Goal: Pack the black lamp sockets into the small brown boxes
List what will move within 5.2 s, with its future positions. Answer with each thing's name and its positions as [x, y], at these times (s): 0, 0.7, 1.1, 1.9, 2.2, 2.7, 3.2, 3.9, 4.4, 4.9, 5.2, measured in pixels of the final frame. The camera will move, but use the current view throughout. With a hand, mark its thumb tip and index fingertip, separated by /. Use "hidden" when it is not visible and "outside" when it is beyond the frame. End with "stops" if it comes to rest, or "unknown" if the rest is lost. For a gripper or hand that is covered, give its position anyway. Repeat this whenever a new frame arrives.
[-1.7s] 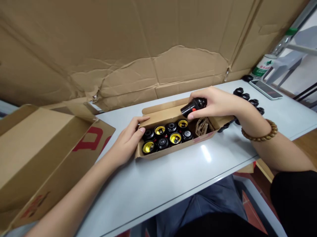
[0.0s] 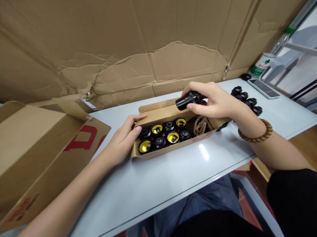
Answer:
black lamp socket: [189, 101] [188, 99] [192, 102] [189, 104] [188, 104] [198, 108] [193, 113] [193, 117] [192, 120] stops
left hand: [141, 125]/[146, 118] [142, 125]/[146, 118] [142, 124]/[146, 118] [142, 124]/[146, 118] [142, 124]/[146, 118] [141, 124]/[145, 118] [141, 125]/[146, 118] [142, 125]/[146, 118] [142, 124]/[146, 118] [138, 119]/[137, 114] [129, 116]/[134, 116]
right hand: [187, 108]/[184, 101] [187, 110]/[182, 97] [190, 109]/[188, 103] [187, 113]/[184, 103] [186, 113]/[185, 106] [194, 117]/[193, 108] [194, 122]/[191, 116] [191, 119]/[199, 118] [190, 121]/[196, 123] unknown

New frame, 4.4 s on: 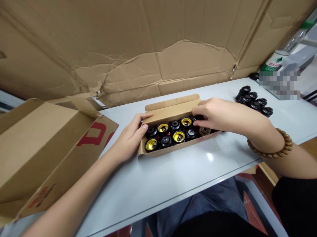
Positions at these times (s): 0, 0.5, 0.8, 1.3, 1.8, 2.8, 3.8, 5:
small brown cardboard box: [179, 130] [179, 130] [180, 129] [180, 129] [180, 129] [172, 129] hidden [169, 86]
small brown cardboard box: [55, 156] [55, 156] [55, 156] [55, 156] [55, 156] [55, 156] [23, 169] [168, 133]
left hand: [148, 123]/[152, 116] [144, 117]/[143, 112] [136, 114]/[140, 114] [152, 129]/[144, 110] [155, 126]/[148, 111] [161, 142]/[170, 131] [115, 138]/[104, 117] [200, 133]/[206, 129]

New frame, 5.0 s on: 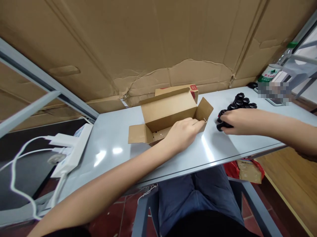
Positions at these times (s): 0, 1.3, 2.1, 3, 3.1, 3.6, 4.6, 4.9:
small brown cardboard box: [171, 123] [179, 118] [179, 116] [180, 114] [181, 115] [179, 113] stops
black lamp socket: [224, 123] [188, 113] [190, 113] [190, 122] [190, 122] [190, 122] [187, 118] [188, 118]
left hand: [197, 127]/[202, 125] [167, 120]/[170, 121] [165, 123]/[164, 115] [166, 118]/[168, 123] [167, 118]/[167, 126] [166, 117]/[169, 118] [162, 113]/[152, 124] [162, 113]/[151, 123]
right hand: [223, 126]/[227, 126] [182, 119]/[181, 113] [181, 119]/[184, 117] [183, 128]/[183, 125] [184, 129]/[185, 127] [184, 127]/[182, 124] [182, 125]/[178, 119] [182, 126]/[179, 119]

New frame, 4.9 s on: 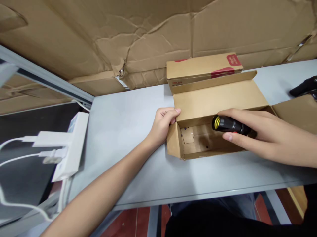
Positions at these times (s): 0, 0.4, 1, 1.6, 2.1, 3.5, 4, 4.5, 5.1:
black lamp socket: [230, 125] [235, 129] [229, 127] [229, 125] [215, 134] [187, 127] stops
left hand: [183, 109]/[165, 123] [183, 110]/[166, 123] [186, 110]/[170, 123] [187, 111]/[174, 123] unknown
right hand: [221, 138]/[209, 121] [223, 145]/[218, 134] [219, 138]/[209, 122] [220, 137]/[209, 121] [215, 144]/[206, 128] [190, 129]/[186, 122] [303, 49]/[309, 51] unknown

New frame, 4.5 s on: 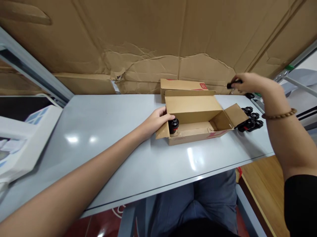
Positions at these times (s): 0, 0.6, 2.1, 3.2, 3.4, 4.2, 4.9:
black lamp socket: hidden [192, 115] [184, 120] [190, 116] [190, 116] [188, 115] [188, 115]
left hand: [176, 117]/[177, 112] [177, 112]/[177, 112] [179, 111]/[177, 115] [178, 119]/[177, 114] [179, 119]/[178, 113] [173, 120]/[176, 109] [174, 121]/[167, 101]

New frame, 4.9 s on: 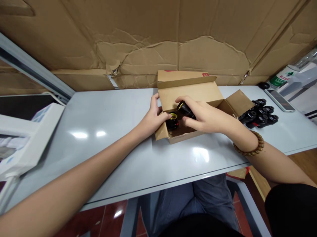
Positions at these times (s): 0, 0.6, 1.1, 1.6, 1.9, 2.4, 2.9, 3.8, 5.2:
black lamp socket: [186, 110] [187, 112] [186, 111] [186, 114] [185, 114] [185, 114] [186, 113] [189, 119] [173, 130]
right hand: [183, 118]/[174, 105] [183, 122]/[176, 112] [183, 117]/[173, 103] [183, 123]/[174, 111] [181, 122]/[171, 108] [181, 122]/[170, 105] [183, 119]/[171, 104] [183, 126]/[184, 118] [176, 135]/[172, 131]

